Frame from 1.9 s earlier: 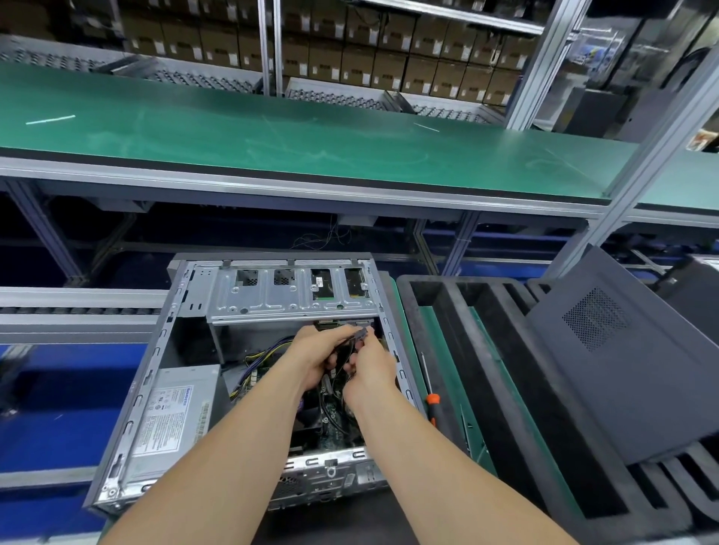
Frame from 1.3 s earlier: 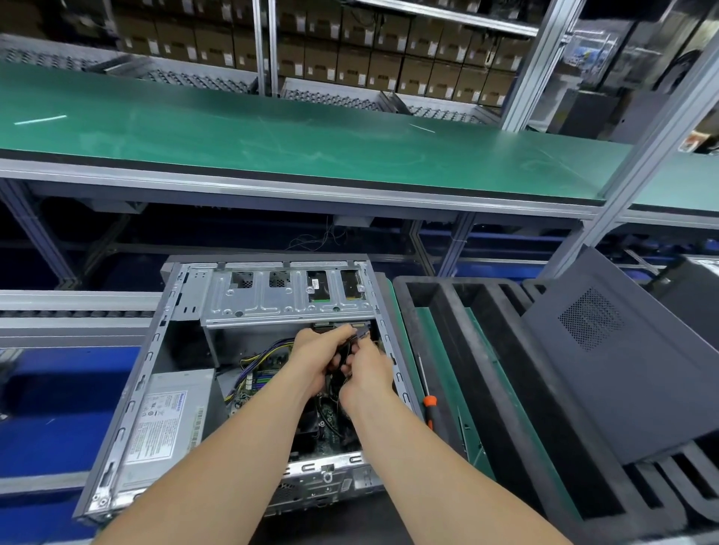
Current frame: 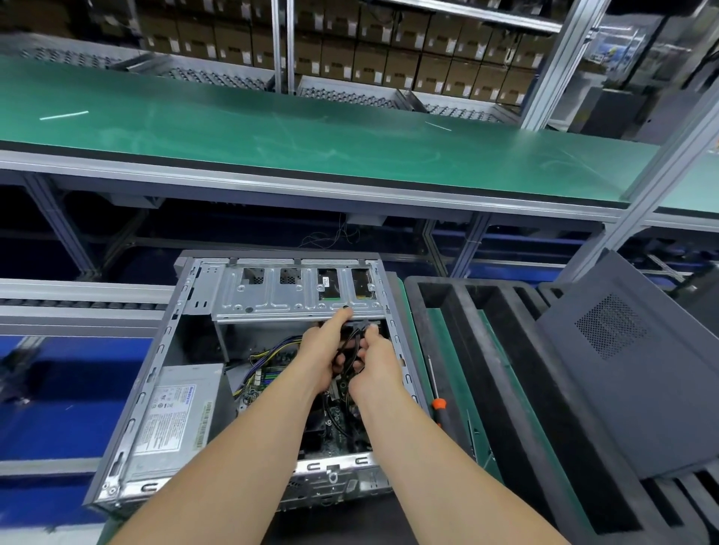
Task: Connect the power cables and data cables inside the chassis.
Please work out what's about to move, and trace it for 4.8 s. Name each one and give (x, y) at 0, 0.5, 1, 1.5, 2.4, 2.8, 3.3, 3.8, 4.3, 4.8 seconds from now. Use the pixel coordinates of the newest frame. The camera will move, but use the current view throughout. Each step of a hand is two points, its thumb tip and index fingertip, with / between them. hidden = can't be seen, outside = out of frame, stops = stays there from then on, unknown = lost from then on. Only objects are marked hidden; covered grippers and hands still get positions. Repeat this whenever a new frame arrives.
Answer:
black chassis cables: (347, 362) (329, 382) (329, 380) (317, 391) (314, 388) (299, 384) (291, 374) (295, 382) (298, 373) (305, 375)
left hand: (353, 308)/(354, 330) (314, 314)/(323, 306) (301, 298)/(297, 293) (263, 319)/(256, 314) (301, 345)/(305, 349) (296, 353)/(304, 355) (277, 342)/(279, 336) (275, 348)/(279, 334) (263, 352)/(283, 337) (267, 349)/(279, 335)
right hand: (369, 327)/(354, 338) (352, 355)/(371, 342) (373, 380)/(356, 375) (393, 393)/(396, 404) (299, 333)/(301, 341) (303, 365)/(298, 358) (306, 360)/(311, 360) (313, 360)/(320, 355) (301, 356)/(308, 350) (322, 350)/(313, 335)

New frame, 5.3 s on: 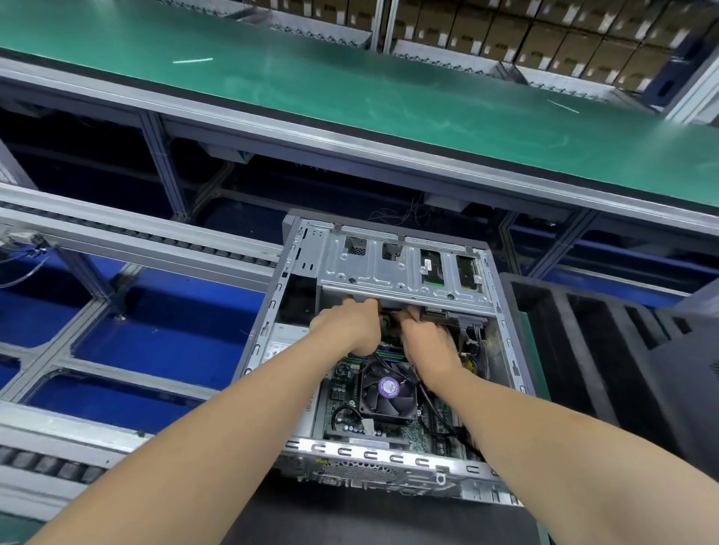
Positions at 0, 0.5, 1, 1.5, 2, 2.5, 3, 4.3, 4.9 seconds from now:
black chassis cables: (388, 360) (387, 360) (388, 361) (388, 360) (389, 361) (386, 360) (386, 359) (429, 401) (446, 416)
left hand: (362, 328)/(362, 310) (362, 328)/(360, 314) (369, 317)/(358, 324) (366, 317)/(360, 328) (360, 318)/(359, 324) (358, 321)/(357, 324) (359, 320)/(358, 325) (364, 247)/(370, 270) (408, 290)/(426, 293)
right hand: (422, 337)/(405, 319) (423, 342)/(399, 312) (418, 342)/(402, 321) (420, 343)/(405, 318) (419, 341)/(411, 332) (404, 332)/(403, 329) (415, 334)/(411, 326) (432, 338)/(411, 318) (396, 413)/(396, 412)

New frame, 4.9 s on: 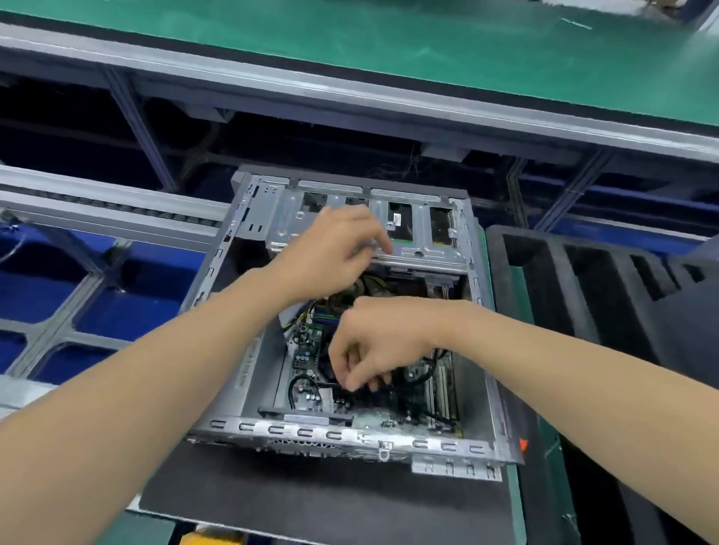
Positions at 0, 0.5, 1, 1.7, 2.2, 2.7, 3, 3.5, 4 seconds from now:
black chassis cables: (407, 384) (408, 411) (415, 412) (399, 323) (399, 319) (387, 322) (391, 371) stops
left hand: (365, 249)/(386, 252) (367, 243)/(385, 249) (367, 241)/(386, 248) (367, 241)/(386, 249) (366, 242)/(385, 252) (357, 252)/(378, 261) (338, 264)/(363, 268) (229, 328)/(256, 311) outside
right hand: (349, 383)/(350, 382) (374, 390)/(367, 406) (385, 385)/(392, 388) (400, 378)/(402, 394) (391, 395)/(402, 411) (378, 405)/(371, 407) (376, 361)/(383, 355) (266, 291)/(263, 297) outside

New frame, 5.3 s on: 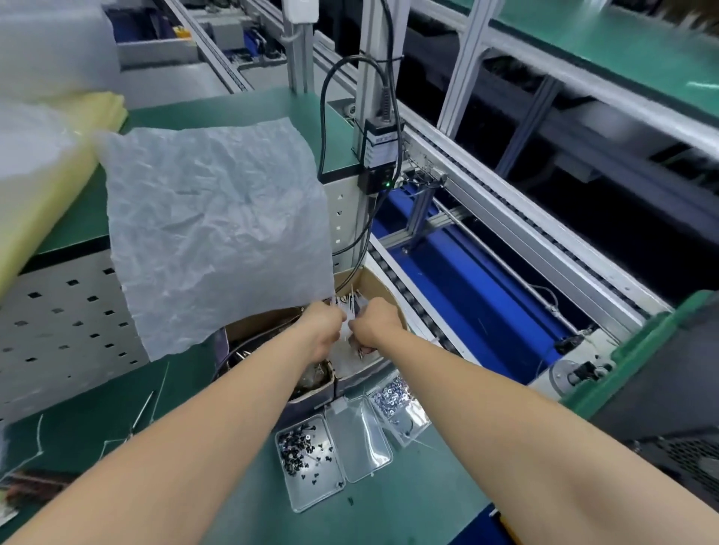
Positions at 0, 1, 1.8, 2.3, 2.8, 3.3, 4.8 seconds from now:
left hand: (342, 322)/(341, 317) outside outside outside outside outside outside
right hand: (357, 329)/(360, 330) outside outside outside outside outside outside

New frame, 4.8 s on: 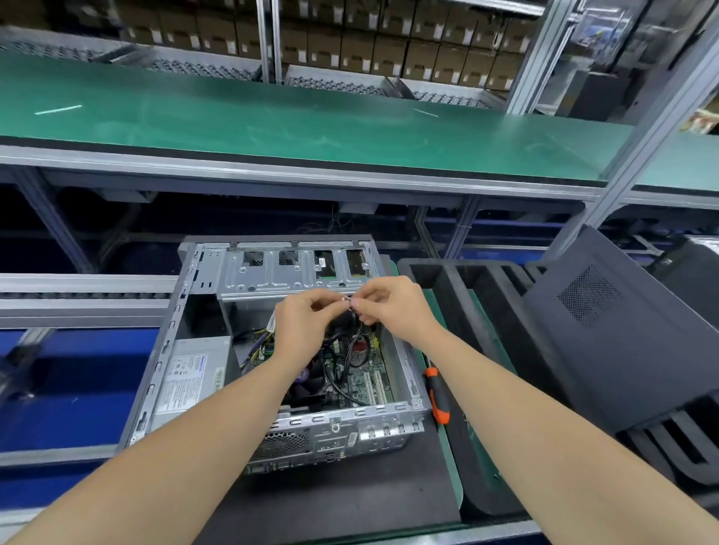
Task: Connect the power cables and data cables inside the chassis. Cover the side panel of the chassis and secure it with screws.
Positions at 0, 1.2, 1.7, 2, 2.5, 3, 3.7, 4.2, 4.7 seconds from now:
thin white cable tie: (347, 299) (344, 306) (334, 306) (332, 309) (348, 322) hidden hidden hidden hidden
left hand: (348, 303)/(346, 301) (347, 307)/(349, 308) (315, 300)/(324, 312) (310, 304)/(318, 315) (304, 305)/(317, 299) (267, 319)/(288, 308) outside unknown
right hand: (355, 301)/(357, 302) (347, 308)/(347, 305) (348, 305)/(352, 304) (347, 304)/(350, 304) (354, 303)/(353, 308) (309, 304)/(303, 308) outside unknown

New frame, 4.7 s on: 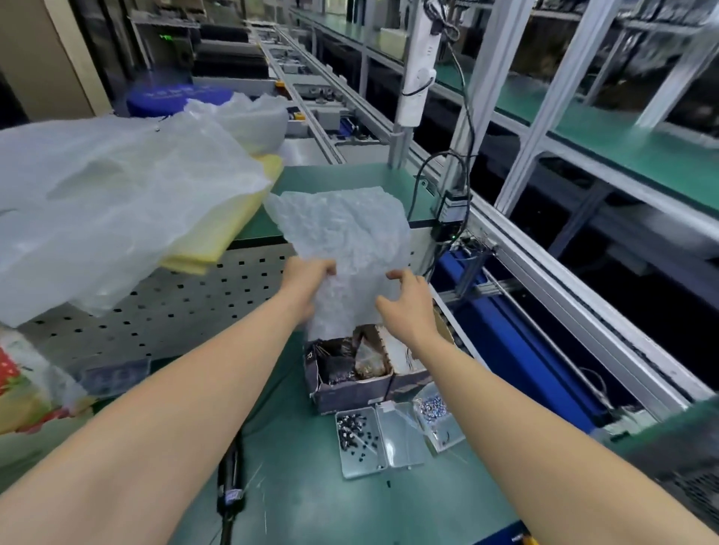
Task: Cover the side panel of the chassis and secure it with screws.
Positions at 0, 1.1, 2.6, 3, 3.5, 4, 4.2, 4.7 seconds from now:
translucent white plastic sheet: (345, 253) outside outside outside outside outside outside outside
left hand: (335, 275)/(328, 264) outside outside outside outside outside outside unknown
right hand: (382, 297)/(388, 276) outside outside outside outside outside outside unknown

